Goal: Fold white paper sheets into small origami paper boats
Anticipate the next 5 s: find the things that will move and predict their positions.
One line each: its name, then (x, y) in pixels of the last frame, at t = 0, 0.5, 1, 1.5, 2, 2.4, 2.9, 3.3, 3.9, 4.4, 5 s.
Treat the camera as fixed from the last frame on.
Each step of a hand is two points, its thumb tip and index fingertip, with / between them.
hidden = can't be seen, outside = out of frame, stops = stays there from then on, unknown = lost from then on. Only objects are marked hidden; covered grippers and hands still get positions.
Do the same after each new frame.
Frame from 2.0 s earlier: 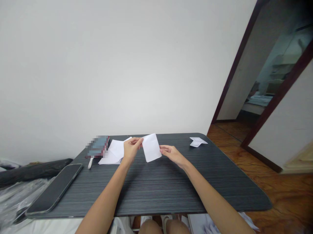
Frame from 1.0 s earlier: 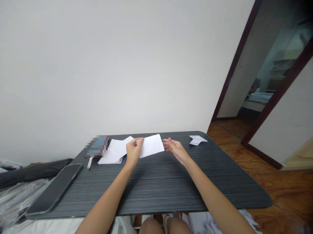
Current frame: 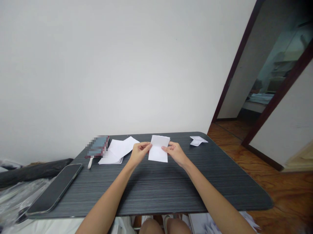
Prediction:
folded white paper sheet: (159, 149) (161, 152) (162, 147) (160, 155) (160, 155) (160, 155) (161, 155) (160, 159) (153, 155) (161, 151) (161, 151)
left hand: (152, 145)/(154, 145) (152, 148)/(154, 148) (155, 147)/(158, 149) (156, 149)/(159, 145) (157, 149)/(158, 147) (157, 149)/(158, 148) (156, 148)/(157, 148) (156, 149)/(157, 153) (149, 143)/(148, 151) (155, 148)/(157, 147) (156, 150)/(157, 152)
right hand: (163, 148)/(160, 144) (165, 148)/(164, 149) (169, 146)/(167, 150) (162, 149)/(160, 148) (162, 147)/(161, 148) (162, 148)/(161, 148) (163, 145)/(162, 148) (159, 150)/(158, 152) (160, 154)/(160, 158) (164, 144)/(165, 149) (165, 145)/(163, 140)

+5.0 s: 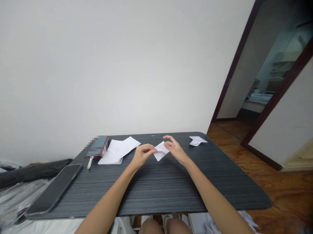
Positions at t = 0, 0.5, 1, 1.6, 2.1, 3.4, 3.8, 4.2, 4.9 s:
folded white paper sheet: (161, 151) (162, 149) (163, 151) (162, 153) (160, 151) (163, 158) (163, 158) stops
left hand: (156, 150)/(157, 152) (156, 150)/(158, 148) (157, 150)/(158, 147) (157, 152)/(157, 145) (154, 150)/(157, 148) (156, 150)/(157, 157) (157, 153)/(158, 157) (158, 153)/(158, 159) (157, 152)/(160, 156)
right hand: (165, 145)/(163, 140) (164, 146)/(163, 148) (163, 146)/(167, 149) (161, 153)/(164, 139) (165, 152)/(163, 139) (163, 155)/(156, 152) (163, 156)/(158, 156) (163, 154)/(157, 150) (161, 150)/(160, 155)

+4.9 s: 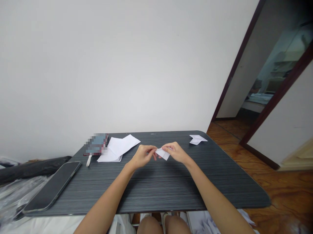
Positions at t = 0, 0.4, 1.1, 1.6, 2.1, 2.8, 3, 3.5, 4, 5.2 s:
folded white paper sheet: (163, 153) (162, 150) (161, 152) (162, 157) (160, 158) (157, 151) stops
left hand: (157, 150)/(160, 155) (156, 148)/(159, 146) (156, 147)/(156, 148) (158, 149)/(156, 150) (161, 164)/(163, 157) (158, 156)/(157, 156) (156, 157)/(158, 156) (153, 153)/(155, 155) (154, 152)/(153, 154) (150, 153)/(151, 157)
right hand: (162, 148)/(159, 153) (162, 147)/(160, 146) (159, 150)/(159, 148) (159, 151)/(160, 151) (161, 152)/(160, 152) (159, 156)/(157, 157) (161, 155)/(157, 156) (163, 152)/(160, 154) (163, 151)/(161, 152) (168, 157)/(163, 152)

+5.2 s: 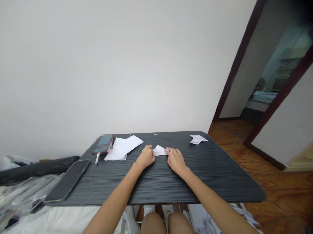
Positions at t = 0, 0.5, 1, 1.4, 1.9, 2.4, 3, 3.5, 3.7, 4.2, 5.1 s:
folded white paper sheet: (159, 151) (157, 150) (158, 148) (159, 149) (158, 147) (158, 148) (157, 149) (157, 150) (157, 149) (159, 148) (156, 145)
left hand: (152, 152)/(153, 156) (154, 151)/(154, 150) (154, 149)/(154, 148) (153, 152)/(155, 152) (152, 148)/(156, 145) (152, 150)/(157, 150) (150, 153)/(152, 155) (150, 153)/(153, 151) (150, 151)/(150, 150) (152, 149)/(151, 148) (151, 144)/(154, 147)
right hand: (169, 156)/(164, 151) (163, 147)/(163, 144) (163, 148)/(163, 146) (164, 149)/(163, 151) (163, 148)/(160, 145) (162, 148)/(160, 144) (167, 145)/(163, 143) (161, 150)/(162, 147) (161, 149)/(161, 146) (160, 150)/(161, 145) (159, 146)/(158, 146)

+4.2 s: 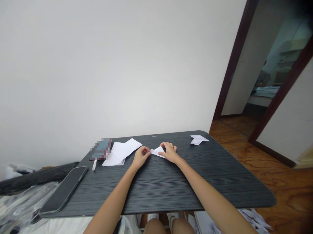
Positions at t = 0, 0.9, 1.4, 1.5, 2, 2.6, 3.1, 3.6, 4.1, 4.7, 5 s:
folded white paper sheet: (157, 151) (154, 148) (153, 149) (152, 149) (154, 152) (157, 152) (156, 145) (156, 149) (157, 154) stops
left hand: (150, 153)/(150, 152) (149, 147)/(152, 150) (147, 149)/(149, 148) (146, 149)/(148, 148) (148, 149)/(150, 149) (150, 150)/(150, 150) (148, 148)/(148, 147) (150, 152)/(150, 154) (151, 159)/(150, 162) (147, 156)/(150, 157) (148, 158)/(152, 161)
right hand: (159, 154)/(160, 148) (157, 149)/(156, 149) (160, 151)/(156, 142) (163, 149)/(159, 141) (163, 149)/(160, 149) (164, 148)/(163, 148) (163, 146)/(163, 147) (163, 148)/(165, 149) (164, 153)/(165, 155) (164, 156)/(164, 157) (164, 156)/(164, 158)

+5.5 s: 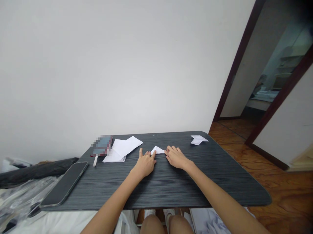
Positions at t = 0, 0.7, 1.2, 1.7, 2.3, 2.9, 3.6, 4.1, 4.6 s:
folded white paper sheet: (157, 150) (161, 146) (163, 146) (162, 145) (162, 146) (163, 151) (165, 153) stops
left hand: (156, 160)/(157, 151) (160, 150)/(158, 154) (159, 145)/(161, 142) (158, 143)/(160, 144) (163, 148)/(162, 146) (162, 146)/(163, 148) (164, 157)/(167, 156) (162, 153)/(165, 154) (160, 152)/(161, 153)
right hand: (166, 156)/(165, 155) (162, 148)/(161, 149) (165, 146)/(162, 143) (167, 144)/(162, 142) (165, 147)/(163, 146) (165, 147)/(164, 149) (168, 152)/(168, 152) (170, 153)/(168, 153) (168, 150)/(167, 152)

